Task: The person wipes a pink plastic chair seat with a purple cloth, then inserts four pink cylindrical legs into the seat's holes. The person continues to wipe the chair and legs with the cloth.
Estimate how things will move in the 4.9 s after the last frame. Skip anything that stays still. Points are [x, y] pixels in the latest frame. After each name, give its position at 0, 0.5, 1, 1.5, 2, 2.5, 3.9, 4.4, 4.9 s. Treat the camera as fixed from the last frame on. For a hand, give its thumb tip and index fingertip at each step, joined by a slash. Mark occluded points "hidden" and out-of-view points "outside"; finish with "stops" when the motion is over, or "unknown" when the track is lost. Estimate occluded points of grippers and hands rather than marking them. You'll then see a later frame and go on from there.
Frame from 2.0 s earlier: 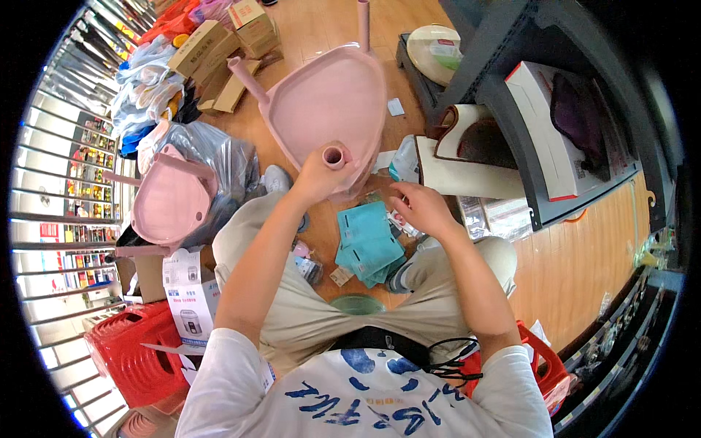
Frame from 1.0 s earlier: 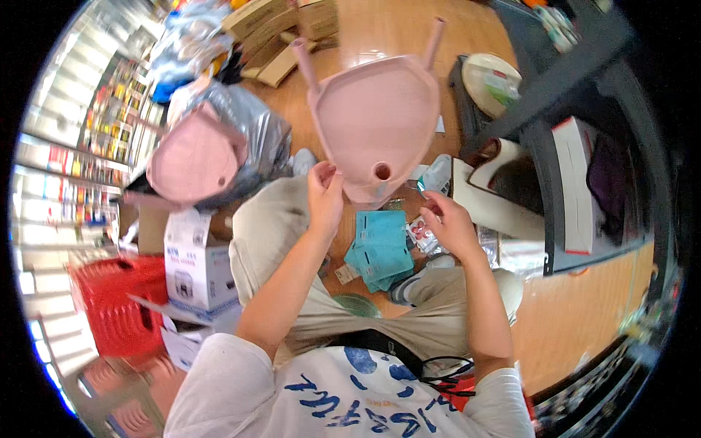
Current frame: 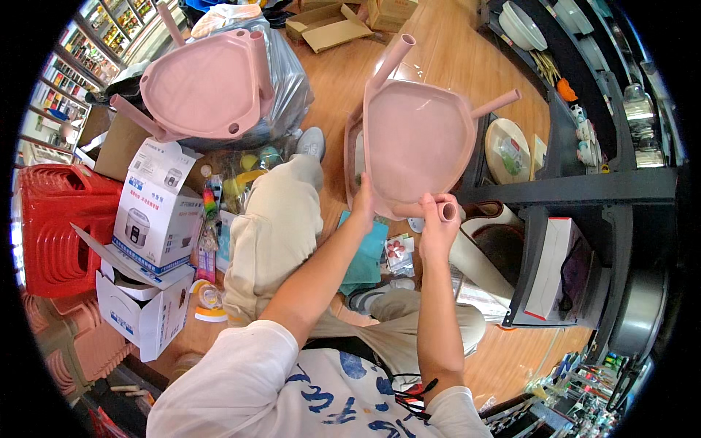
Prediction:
plain pink plastic tray with three legs: [417, 146] [410, 147] [403, 133] [411, 131] [413, 140] [430, 153] [424, 162] [418, 161] [428, 158]
pink plastic three-legged tray with white label: [353, 162] [353, 162] [422, 196] [426, 198] [416, 212] [427, 221] [421, 229] stops
left hand: [361, 173]/[376, 178] [371, 214]/[370, 208] [396, 203]/[399, 193] [407, 185]/[407, 175] [400, 173]/[400, 169] [423, 153]/[453, 149] [417, 162]/[422, 156] [406, 162]/[424, 157] [404, 196]/[411, 191]
right hand: [426, 198]/[430, 199] [402, 235]/[402, 230] [383, 225]/[394, 213] [392, 194]/[398, 191] [392, 193]/[396, 195] [396, 203]/[398, 199] [391, 201]/[389, 195] [381, 201]/[379, 195] [386, 200]/[388, 196]

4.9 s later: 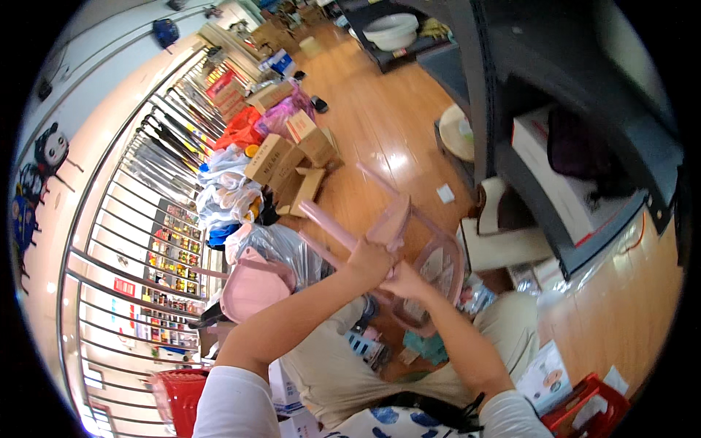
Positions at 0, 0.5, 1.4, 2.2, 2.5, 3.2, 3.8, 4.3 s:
plain pink plastic tray with three legs: [386, 230] [386, 235] [390, 231] [374, 229] [391, 224] [369, 214] [358, 227] [342, 240]
pink plastic three-legged tray with white label: [430, 279] [432, 281] [434, 282] [413, 291] [409, 291] [405, 264] [415, 238] [415, 247]
left hand: [382, 272]/[390, 262] [372, 275]/[383, 261] [364, 268]/[377, 251] [363, 255]/[372, 244] [368, 259]/[373, 252] [324, 288]/[327, 279] [362, 200]/[369, 176] [334, 223]/[333, 219]
right hand: [376, 284]/[380, 278] [372, 283]/[376, 277] [369, 281]/[376, 278] [372, 281]/[378, 275] [374, 277]/[370, 270] [386, 220]/[378, 225] [334, 275]/[341, 264] [343, 296]/[352, 289]

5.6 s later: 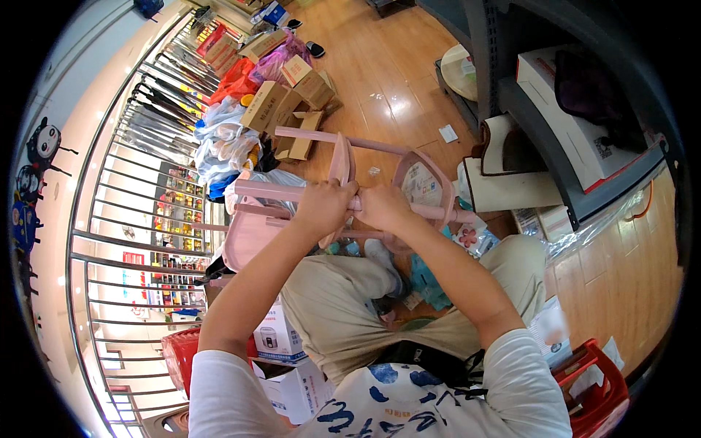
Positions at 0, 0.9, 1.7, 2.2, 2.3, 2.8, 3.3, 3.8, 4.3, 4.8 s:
plain pink plastic tray with three legs: [341, 181] [331, 185] [371, 132] [370, 159] [369, 160] [352, 136] [386, 124] [377, 125] [360, 120] [293, 115]
pink plastic three-legged tray with white label: [421, 195] [427, 202] [427, 190] [403, 207] [400, 208] [383, 194] [427, 182] [422, 184] [419, 165] [413, 147]
left hand: [348, 210]/[347, 195] [334, 200]/[335, 181] [352, 173]/[356, 167] [323, 224]/[330, 214] [320, 230]/[324, 219] [282, 189]/[289, 169] [366, 169]/[393, 141] [355, 166]/[368, 157] [354, 160]/[363, 150] [282, 149]/[292, 123]
right hand: [359, 211]/[368, 204] [356, 211]/[365, 202] [364, 209]/[367, 192] [427, 147]/[442, 127] [417, 146]/[430, 131] [383, 148]/[386, 140] [371, 172]/[383, 168] [360, 177]/[365, 176] [355, 169]/[365, 168] [370, 171]/[377, 169]

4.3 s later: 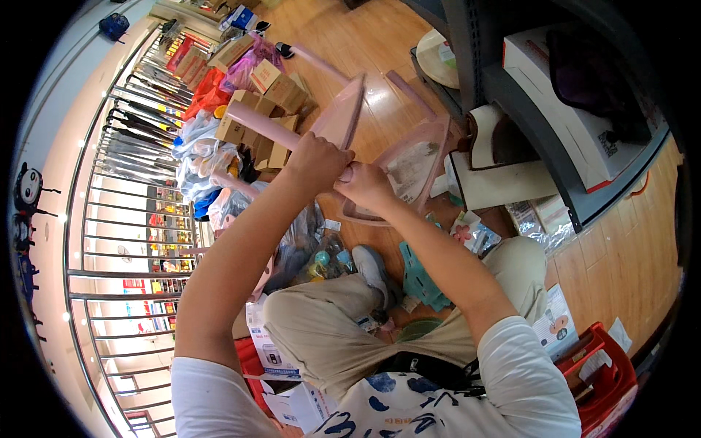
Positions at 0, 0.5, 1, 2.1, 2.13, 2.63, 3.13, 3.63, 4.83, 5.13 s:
plain pink plastic tray with three legs: [332, 129] [256, 136] [282, 120] [345, 183] [344, 180] [335, 170] [322, 179] [316, 195] [284, 199] [282, 202]
pink plastic three-legged tray with white label: [402, 171] [394, 150] [396, 163] [415, 142] stops
purple cloth with dark backing: [594, 82] [594, 82] [594, 82] [594, 82] [594, 82] [594, 82] [594, 82] [594, 82] [419, 209] [400, 192]
left hand: [331, 175]/[339, 162] [249, 175]/[257, 145] [262, 214]/[272, 185] [344, 290]/[312, 277] [325, 287]/[290, 280] [311, 264]/[307, 260] [272, 264]/[291, 232] [262, 256]/[281, 227] [280, 235]/[294, 211] [260, 254]/[269, 227]
right hand: [333, 182]/[345, 178] [351, 180]/[359, 177] [383, 186]/[392, 185] [384, 202]/[375, 201] [382, 203]/[373, 200] [394, 196]/[385, 187] [419, 174]/[400, 166] [417, 196]/[394, 195] [446, 203]/[443, 190] [418, 203]/[412, 183]

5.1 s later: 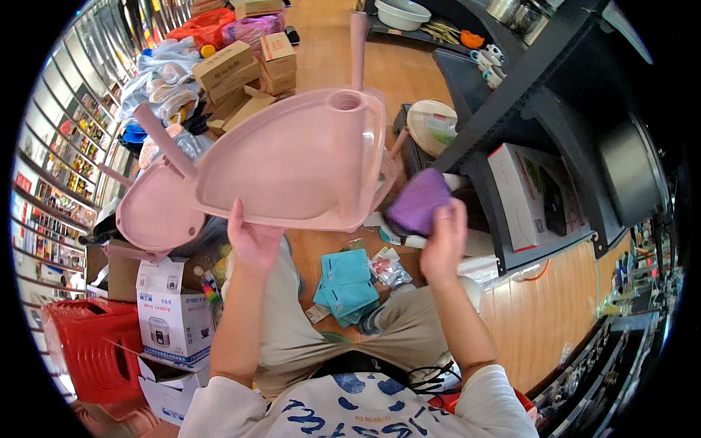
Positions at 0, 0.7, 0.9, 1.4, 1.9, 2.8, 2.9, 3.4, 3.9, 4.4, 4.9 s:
plain pink plastic tray with three legs: [294, 162] [317, 181] [308, 172] [344, 184] [330, 169] [325, 167] [325, 166] [321, 164] [323, 159] [314, 153] [306, 150]
purple cloth with dark backing: [418, 203] [394, 211] [392, 186] [349, 218] [411, 195] [414, 192] [418, 191] [421, 208] [423, 211] [401, 204] [420, 167]
left hand: [240, 202]/[258, 180] [251, 207]/[267, 190] [247, 200]/[270, 187] [308, 220]/[312, 218] [292, 220]/[293, 210] [284, 227]/[278, 204] [282, 228]/[276, 206] [280, 233]/[269, 206] [281, 237]/[266, 206] [286, 234]/[273, 208] [289, 236]/[276, 213]
right hand: [437, 214]/[432, 200] [377, 250]/[364, 229] [387, 232]/[378, 212] [336, 236]/[328, 220] [399, 218]/[394, 201] [423, 205]/[428, 179] [422, 195]/[435, 175] [422, 192]/[423, 188] [430, 194]/[424, 196] [423, 183]/[407, 179] [413, 167]/[409, 163]

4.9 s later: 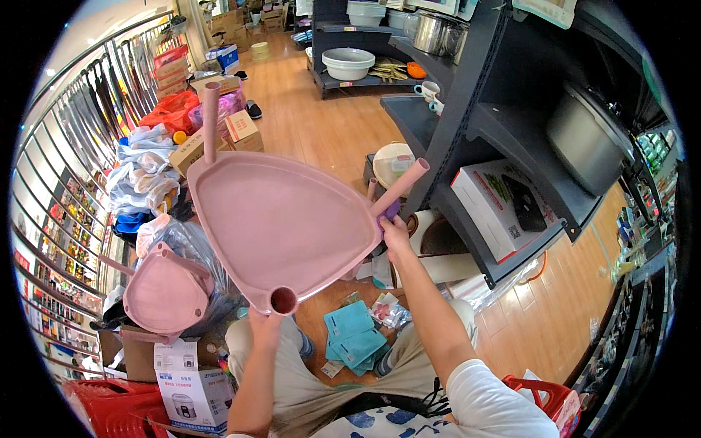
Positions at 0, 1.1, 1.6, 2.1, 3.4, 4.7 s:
plain pink plastic tray with three legs: [282, 226] [277, 215] [253, 214] [279, 229] [278, 235] [260, 196]
purple cloth with dark backing: [389, 214] [377, 236] [304, 283] [380, 239] [370, 251] [365, 256]
left hand: [283, 304]/[268, 286] [298, 301]/[284, 286] [290, 296]/[286, 284] [273, 300]/[264, 282] [263, 308]/[250, 289] [281, 262]/[267, 241]
right hand: [383, 215]/[378, 212] [369, 222]/[364, 226] [283, 279]/[282, 278] [379, 207]/[370, 210] [363, 236]/[363, 235] [391, 232]/[361, 235]

